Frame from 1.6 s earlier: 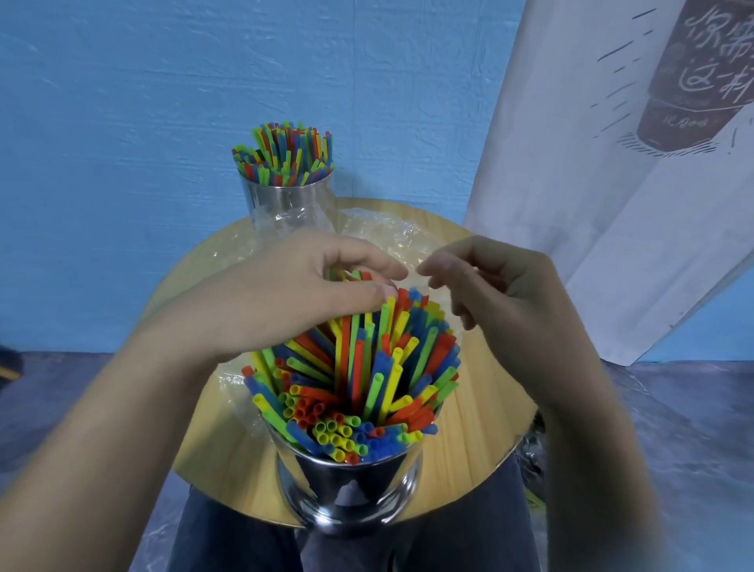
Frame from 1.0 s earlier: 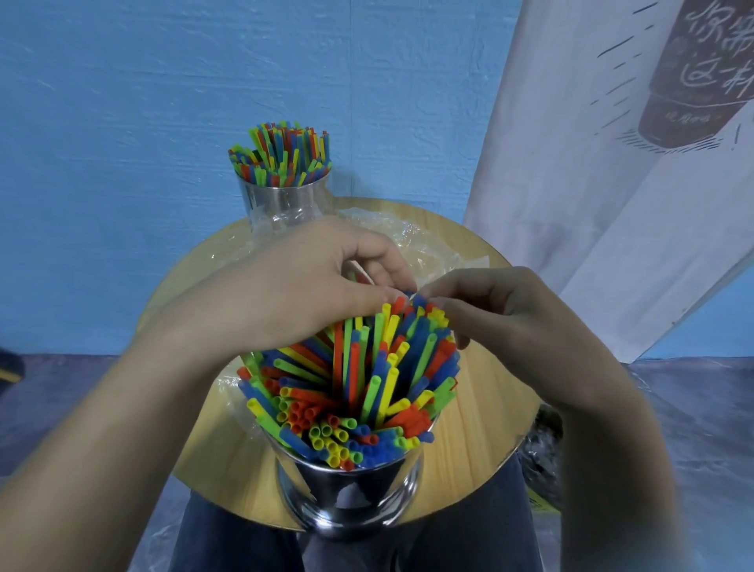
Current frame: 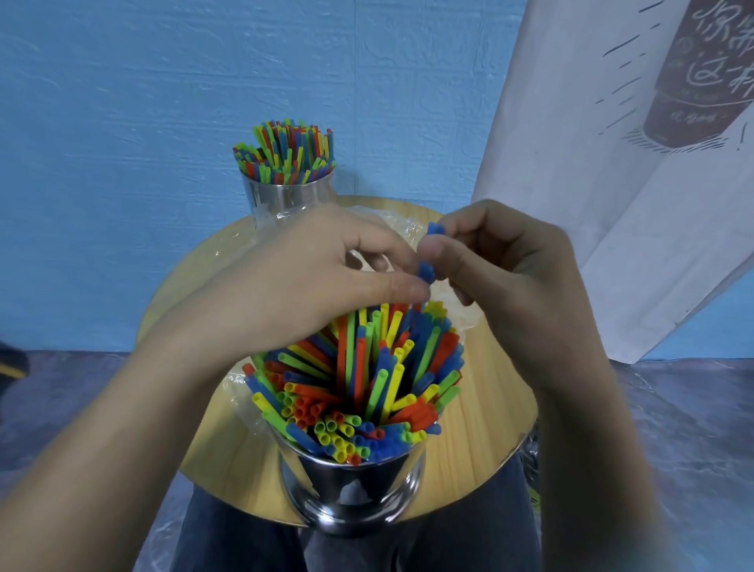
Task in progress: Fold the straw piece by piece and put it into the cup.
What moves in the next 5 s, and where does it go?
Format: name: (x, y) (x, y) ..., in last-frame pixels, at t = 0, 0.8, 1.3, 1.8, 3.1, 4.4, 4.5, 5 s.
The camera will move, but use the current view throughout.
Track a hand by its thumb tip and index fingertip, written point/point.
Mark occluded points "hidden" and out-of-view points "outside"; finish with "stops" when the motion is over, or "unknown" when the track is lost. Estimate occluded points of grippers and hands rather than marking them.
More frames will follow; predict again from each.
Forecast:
small bunch of blue straws: (428, 269) (392, 189) (440, 216) (485, 241) (395, 287) hidden hidden hidden
red straw: hidden hidden hidden hidden hidden (398, 273) (402, 268) (406, 251)
left hand: (440, 289)/(433, 288) (320, 167)/(336, 185) (377, 296)/(386, 278) (354, 294)/(375, 293) (375, 294)/(393, 294) (365, 256)/(361, 268) (368, 252)/(374, 255) (410, 260)/(407, 263)
right hand: (421, 244)/(428, 253) (478, 220)/(471, 204) unknown

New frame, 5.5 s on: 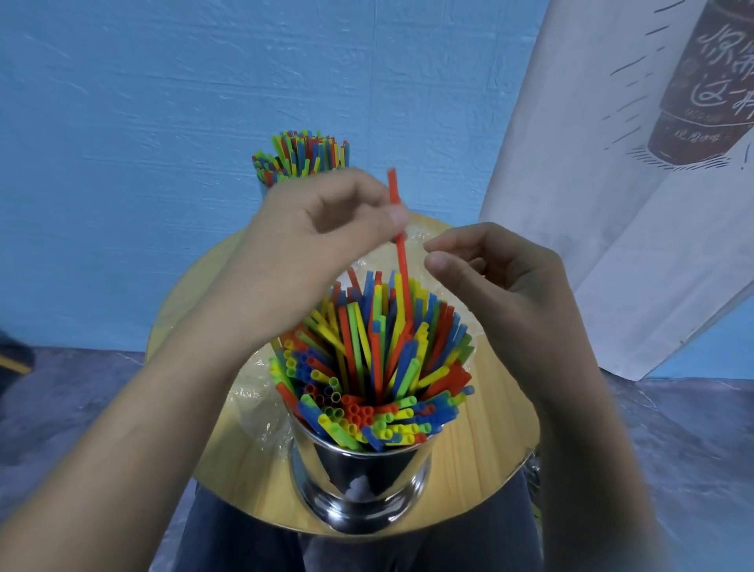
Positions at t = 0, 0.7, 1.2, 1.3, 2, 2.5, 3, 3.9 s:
red straw: (401, 248) (382, 212) (535, 231) (532, 240) (436, 300) hidden hidden hidden
yellow straw: hidden hidden hidden hidden hidden hidden (393, 280) (388, 217)
left hand: (406, 216)/(401, 232) (305, 170)/(302, 165) (418, 291)/(423, 267) (403, 294)/(421, 271) (407, 303)/(411, 286) (414, 304)/(413, 292) (388, 227)/(388, 227) (298, 174)/(299, 175)
right hand: (435, 250)/(428, 253) (467, 245)/(454, 250) (590, 201)/(542, 217) (576, 208)/(535, 226) (444, 276)/(429, 289) (436, 288)/(425, 300) (444, 285)/(426, 299) (477, 262)/(465, 251)

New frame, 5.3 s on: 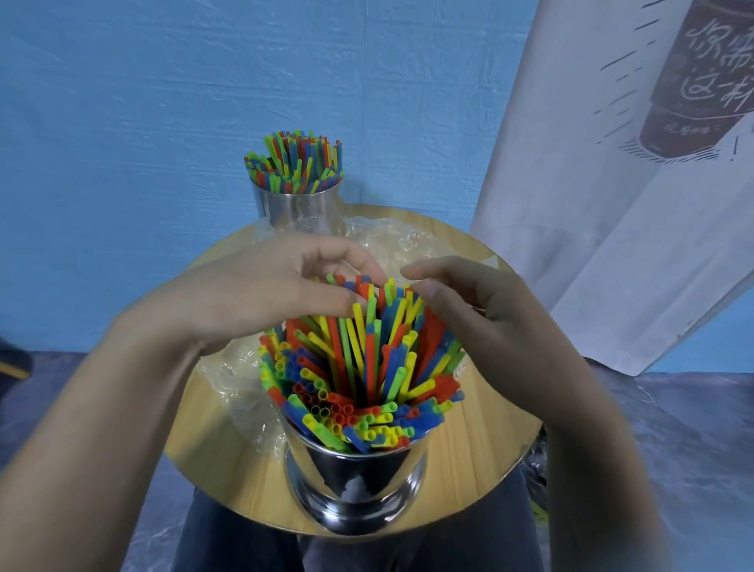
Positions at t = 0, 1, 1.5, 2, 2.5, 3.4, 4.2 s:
blue straw: hidden hidden hidden (400, 287) (351, 210) (524, 236) hidden
left hand: (356, 302)/(384, 287) (376, 302)/(387, 288) (391, 301)/(395, 293) (416, 280)/(403, 265) (310, 145)/(304, 127) (395, 290)/(414, 273) (369, 254)/(378, 288)
right hand: (429, 281)/(401, 282) (426, 276)/(398, 292) (421, 280)/(400, 315) (438, 270)/(403, 277) (428, 274)/(404, 278) (577, 201)/(541, 215) (439, 265)/(412, 274)

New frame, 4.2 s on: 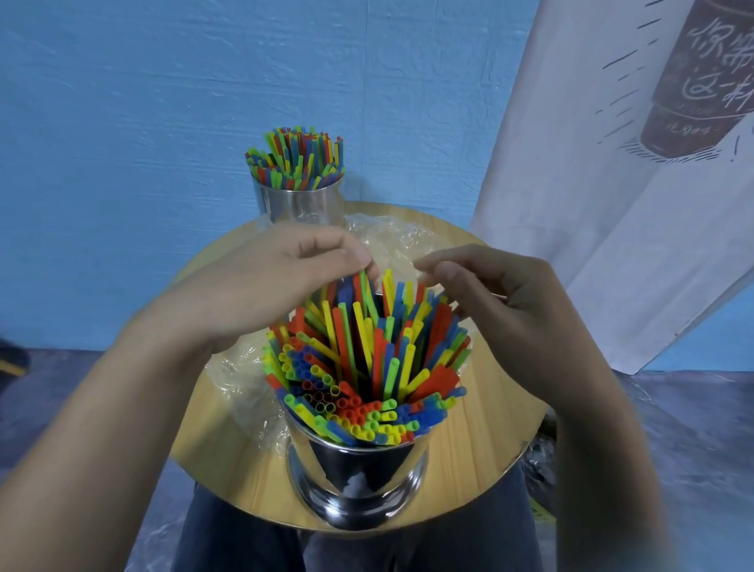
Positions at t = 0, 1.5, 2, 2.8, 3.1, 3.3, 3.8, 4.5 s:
green straw: hidden (423, 285) (417, 276) (341, 189) (496, 211) (572, 218) (445, 279) hidden
left hand: (373, 250)/(382, 284) (420, 289)/(419, 289) (440, 287)/(423, 297) (283, 140)/(258, 121) (349, 203)/(344, 213) (395, 259)/(409, 249) (396, 274)/(419, 274) (392, 271)/(416, 276)
right hand: (444, 261)/(416, 270) (425, 249)/(433, 234) (423, 254)/(432, 235) (434, 273)/(430, 255) (530, 220)/(519, 206) (628, 188)/(612, 203) (446, 261)/(456, 233) (431, 293)/(407, 303)

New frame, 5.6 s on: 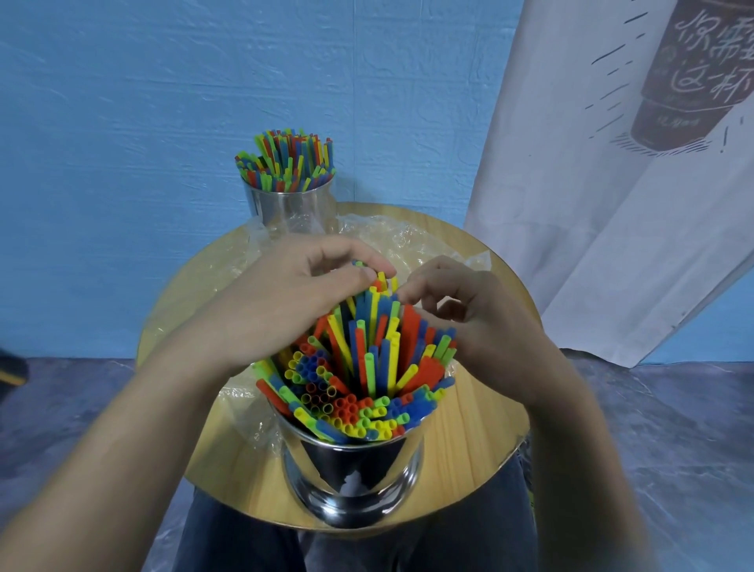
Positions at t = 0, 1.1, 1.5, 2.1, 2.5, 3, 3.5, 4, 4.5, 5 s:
blue straw: hidden (416, 273) (403, 259) (450, 206) (496, 224) (555, 247) (524, 253) hidden hidden hidden
blue straw: hidden hidden hidden hidden hidden hidden hidden (335, 191) (475, 217) (502, 235)
left hand: (375, 266)/(401, 275) (412, 262)/(413, 246) (401, 229)/(401, 213) (319, 189)/(318, 195) (412, 295)/(421, 285) (426, 291)/(428, 294) (424, 296)/(427, 294) (271, 107)/(271, 79) (336, 194)/(333, 194) (387, 286)/(408, 285)
right hand: (402, 315)/(391, 312) (418, 249)/(421, 254) (417, 261)/(404, 251) (509, 218)/(519, 211) unknown

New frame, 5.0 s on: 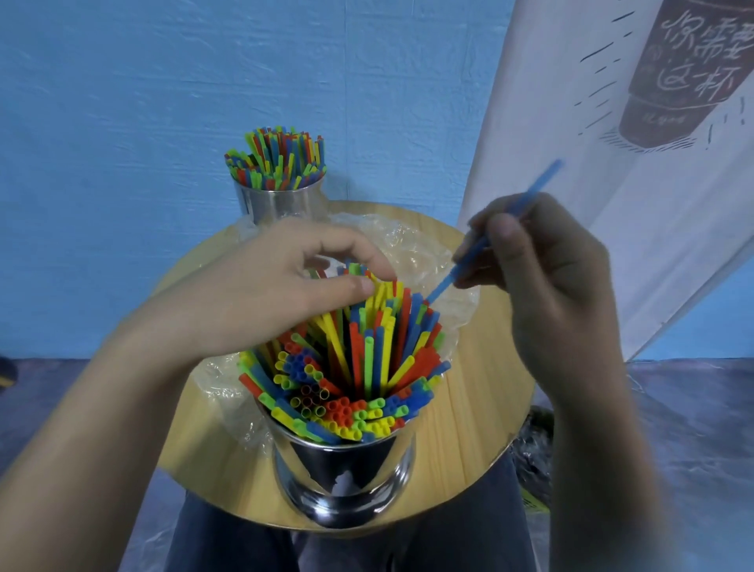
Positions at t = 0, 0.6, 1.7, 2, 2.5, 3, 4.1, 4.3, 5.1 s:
blue straw: hidden hidden (398, 304) (407, 276) (334, 174) (417, 200) hidden hidden hidden
left hand: (377, 284)/(397, 284) (370, 287)/(382, 272) (377, 275)/(383, 270) (405, 276)/(408, 272) (318, 144)/(320, 148) (310, 176)/(315, 171) (391, 289)/(402, 279) (380, 283)/(397, 281) (414, 288)/(414, 290)
right hand: (497, 221)/(474, 229) (411, 280)/(395, 291) (398, 291)/(392, 298) (410, 242)/(415, 241) (405, 270)/(389, 263) (471, 229)/(466, 213) (428, 265)/(416, 281) (408, 304)/(402, 326) (415, 245)/(409, 262)

